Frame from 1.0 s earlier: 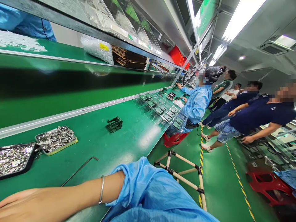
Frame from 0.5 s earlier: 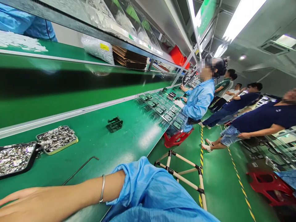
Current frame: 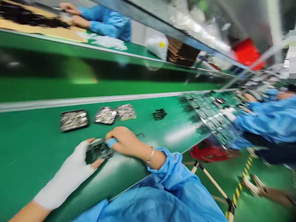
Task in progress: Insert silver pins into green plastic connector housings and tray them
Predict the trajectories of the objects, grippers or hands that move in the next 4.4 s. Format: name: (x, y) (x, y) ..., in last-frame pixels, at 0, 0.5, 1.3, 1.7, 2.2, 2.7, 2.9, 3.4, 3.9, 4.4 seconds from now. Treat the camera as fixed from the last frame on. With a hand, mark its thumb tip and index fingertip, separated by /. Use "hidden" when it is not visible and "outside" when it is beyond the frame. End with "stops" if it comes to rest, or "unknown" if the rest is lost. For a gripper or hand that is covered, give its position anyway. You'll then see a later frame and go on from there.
green plastic connector housing: (99, 151) (95, 152) (97, 156) (96, 159) (101, 144) (102, 145) (106, 148) (106, 148) (106, 148) (107, 141)
thin L-shaped metal tool: (138, 135) (138, 135) (138, 135) (138, 135) (132, 135) (125, 135) (120, 142) (123, 136) (127, 130) (131, 123)
left hand: (101, 152)/(98, 139) (97, 155)/(95, 143) (93, 155)/(98, 149) (91, 154)/(95, 154) (97, 156)/(96, 140) (100, 155)/(94, 138) (100, 159)/(100, 141) (101, 159)/(102, 143) (102, 158)/(101, 143) (107, 157)/(96, 135)
right hand: (108, 143)/(105, 143) (108, 145)/(103, 148) (110, 149)/(101, 152) (108, 152)/(99, 154) (127, 134)/(122, 134) (129, 136)/(125, 137) (124, 141)/(120, 143) (127, 143)/(119, 145) (127, 143)/(120, 145) (111, 149)/(109, 148)

